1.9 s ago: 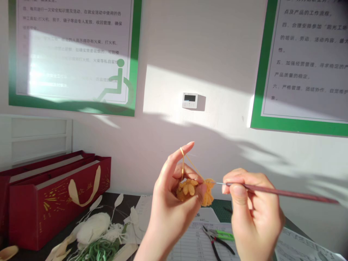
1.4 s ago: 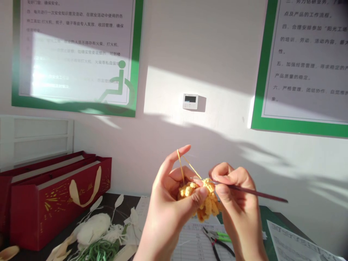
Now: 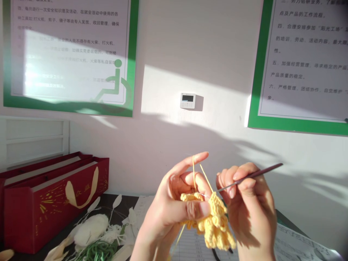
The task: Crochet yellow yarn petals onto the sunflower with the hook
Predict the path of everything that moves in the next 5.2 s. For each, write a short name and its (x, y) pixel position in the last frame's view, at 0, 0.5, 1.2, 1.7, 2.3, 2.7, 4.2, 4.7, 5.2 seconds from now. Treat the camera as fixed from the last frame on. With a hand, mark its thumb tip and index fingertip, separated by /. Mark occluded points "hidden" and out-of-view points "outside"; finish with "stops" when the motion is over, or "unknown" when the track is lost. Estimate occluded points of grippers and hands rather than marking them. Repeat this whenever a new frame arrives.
dark red crochet hook: (245, 178) (226, 178) (231, 180) (221, 173) (220, 172) (224, 174) (221, 171) (222, 173) (224, 175)
yellow crocheted sunflower: (210, 219) (204, 205) (205, 198) (200, 194) stops
left hand: (215, 209)/(206, 155) (216, 196)/(201, 157) (205, 174)/(201, 157) (195, 171)/(193, 156) (193, 172)/(191, 156) (193, 173)/(191, 157) (183, 181)/(186, 169) (188, 183)/(193, 168) (183, 180)/(188, 168)
right hand: (246, 177)/(239, 185) (215, 174)/(214, 182) (213, 175)/(214, 177) (214, 179)/(210, 173) (212, 181)/(214, 172) (212, 182)/(213, 173) (211, 185)/(208, 171) (209, 185)/(208, 173) (208, 186)/(209, 175)

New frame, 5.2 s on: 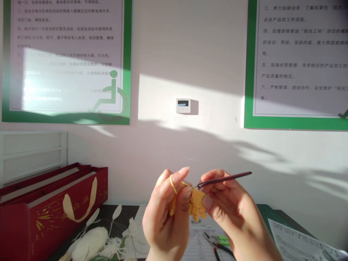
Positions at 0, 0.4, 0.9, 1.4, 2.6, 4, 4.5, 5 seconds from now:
dark red crochet hook: (219, 181) (218, 180) (218, 180) (218, 181) (223, 188) (234, 190) (238, 177) (267, 183)
left hand: (179, 188)/(182, 176) (181, 190)/(183, 175) (183, 191)/(184, 177) (186, 190)/(190, 175) (194, 188)/(189, 164) (209, 213)/(195, 160) (197, 208)/(193, 165) (198, 207)/(193, 166)
right hand: (202, 193)/(204, 181) (205, 193)/(206, 179) (203, 193)/(203, 180) (201, 195)/(202, 181) (201, 184)/(205, 186) (225, 186)/(221, 190) (234, 178)/(224, 184) (241, 186)/(230, 190)

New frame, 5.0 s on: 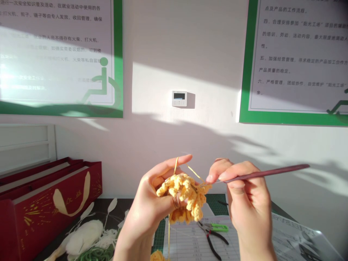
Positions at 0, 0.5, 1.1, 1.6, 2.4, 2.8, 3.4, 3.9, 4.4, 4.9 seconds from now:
dark red crochet hook: (260, 174) (274, 214) (275, 184) (261, 173) (245, 228) (219, 196) (236, 209) (244, 202) (239, 207) (218, 192)
left hand: (192, 198)/(188, 159) (195, 199)/(189, 160) (193, 199)/(187, 160) (194, 199)/(187, 160) (192, 202)/(186, 167) (205, 192)/(185, 155) (192, 191)/(179, 156) (192, 193)/(187, 167) (199, 189)/(180, 156) (204, 190)/(180, 148)
right hand: (234, 177)/(224, 181) (230, 193)/(224, 195) (238, 182)/(230, 183) (236, 178)/(227, 182) (217, 196)/(208, 199) (216, 196)/(212, 204) (206, 194)/(208, 197) (206, 189)/(208, 191) (210, 190)/(215, 189) (214, 184)/(212, 190)

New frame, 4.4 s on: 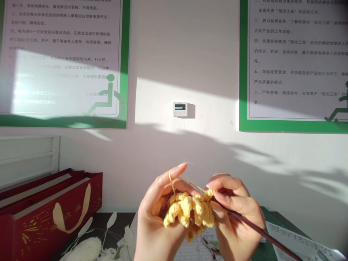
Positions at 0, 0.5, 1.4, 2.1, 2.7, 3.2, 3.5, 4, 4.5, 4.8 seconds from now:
dark red crochet hook: (245, 220) (222, 205) (256, 188) (227, 222) (258, 202) (251, 190) (252, 191) (238, 194) (268, 225) (250, 192)
yellow crocheted sunflower: (190, 213) (191, 211) (185, 213) (190, 208) (194, 222) (194, 226) (192, 227) (191, 220) (197, 228) (194, 229)
left hand: (203, 202)/(184, 168) (209, 203)/(183, 159) (196, 207)/(185, 167) (204, 203)/(190, 167) (198, 212)/(198, 170) (196, 223)/(198, 176) (195, 228)/(199, 180) (202, 219)/(190, 179) (205, 229)/(204, 177) (195, 229)/(200, 183)
right hand: (215, 202)/(220, 201) (218, 196)/(217, 203) (235, 185)/(231, 195) (212, 202)/(209, 203) (245, 199)/(238, 200) (244, 191)/(238, 199) (246, 191)/(240, 201) (227, 190)/(227, 198) (238, 212)/(235, 210) (252, 193)/(242, 200)

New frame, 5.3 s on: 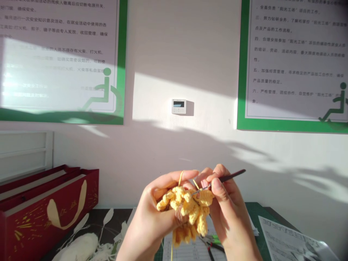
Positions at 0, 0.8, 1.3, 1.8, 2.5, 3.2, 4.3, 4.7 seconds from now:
dark red crochet hook: (219, 181) (233, 185) (239, 180) (280, 224) (216, 215) (231, 232) (218, 182) (227, 185)
yellow crocheted sunflower: (187, 213) (193, 219) (188, 216) (188, 213) (188, 217) (187, 209) (183, 214) (193, 219)
left hand: (204, 212)/(194, 175) (206, 216)/(197, 172) (198, 213)/(194, 179) (201, 210)/(194, 177) (202, 208)/(195, 179) (195, 209)/(195, 180) (194, 212)/(195, 194) (202, 219)/(192, 204)
right hand: (214, 182)/(213, 188) (227, 186)/(219, 188) (239, 185)/(230, 187) (231, 206)/(228, 206) (217, 213)/(209, 218) (215, 205)/(211, 211) (212, 180)/(212, 191) (224, 192)/(216, 192)

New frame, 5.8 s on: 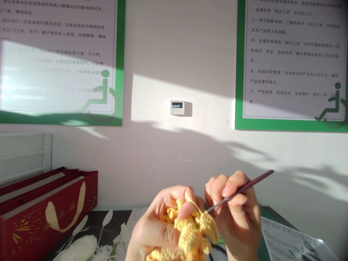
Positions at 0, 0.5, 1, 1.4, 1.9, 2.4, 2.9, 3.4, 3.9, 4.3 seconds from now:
dark red crochet hook: (239, 191) (217, 183) (224, 185) (233, 189) (212, 183) (210, 177) (208, 180) (221, 179) (254, 184) (264, 239)
yellow crocheted sunflower: (186, 233) (180, 230) (181, 233) (182, 235) (186, 230) (187, 220) (192, 221) stops
left hand: (186, 249)/(177, 219) (186, 234)/(182, 211) (187, 238)/(188, 213) (183, 250)/(189, 222) (198, 221)/(190, 211) (199, 211)/(183, 204) (207, 218)/(185, 199) (200, 219)/(187, 202) (193, 221)/(190, 202) (192, 226)/(187, 202)
right hand: (239, 194)/(229, 199) (216, 177)/(212, 193) (228, 183)/(219, 194) (233, 189)/(223, 201) (212, 174)/(209, 192) (205, 177)/(198, 187) (201, 183)/(200, 186) (217, 181)/(212, 186) (231, 190)/(226, 194) (221, 214)/(214, 216)

